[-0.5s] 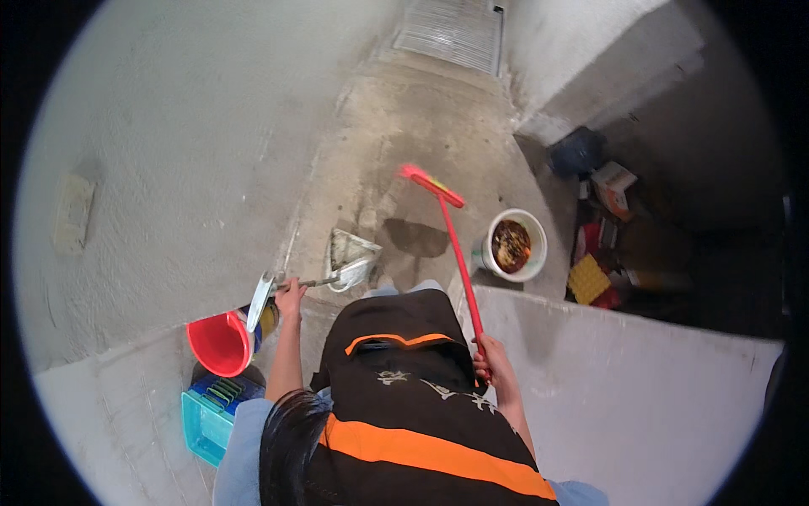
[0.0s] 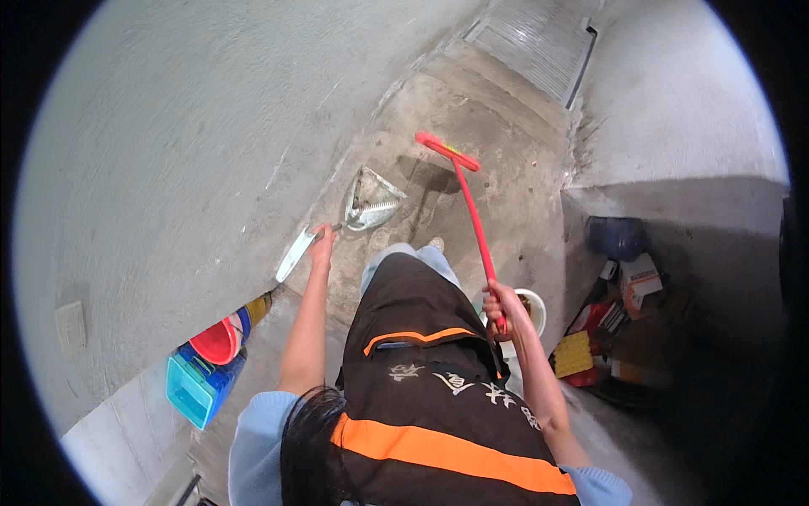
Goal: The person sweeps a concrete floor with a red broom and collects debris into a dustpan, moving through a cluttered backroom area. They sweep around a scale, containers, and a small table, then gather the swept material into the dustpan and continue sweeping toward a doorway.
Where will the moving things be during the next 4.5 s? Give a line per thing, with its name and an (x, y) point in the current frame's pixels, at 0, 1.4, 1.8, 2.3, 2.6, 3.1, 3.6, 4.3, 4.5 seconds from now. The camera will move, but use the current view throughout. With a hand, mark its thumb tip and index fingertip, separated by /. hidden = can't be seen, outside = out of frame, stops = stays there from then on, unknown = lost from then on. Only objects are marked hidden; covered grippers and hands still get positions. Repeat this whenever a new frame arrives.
red broom: (470, 205) (448, 145) (448, 159) (562, 162) (581, 169) (565, 134) (593, 208) (589, 229) (582, 224)
pale long-handled dustpan: (369, 205) (379, 148) (382, 151) (466, 120) (527, 107) (551, 118) (553, 120) (545, 134) (547, 136)
left hand: (329, 226)/(328, 226) (359, 162)/(361, 171) (356, 168)/(356, 173) (417, 118)/(418, 120) (495, 92)/(494, 94) (543, 110)/(539, 110) (541, 105)/(539, 105) (531, 97)/(530, 99) (534, 99)/(532, 101)
right hand: (491, 281)/(486, 291) (518, 204)/(515, 219) (512, 227)/(509, 241) (560, 221)/(550, 235) (573, 205)/(560, 208) (544, 157)/(538, 152) (564, 214)/(551, 209) (550, 226)/(541, 223) (538, 221)/(529, 224)

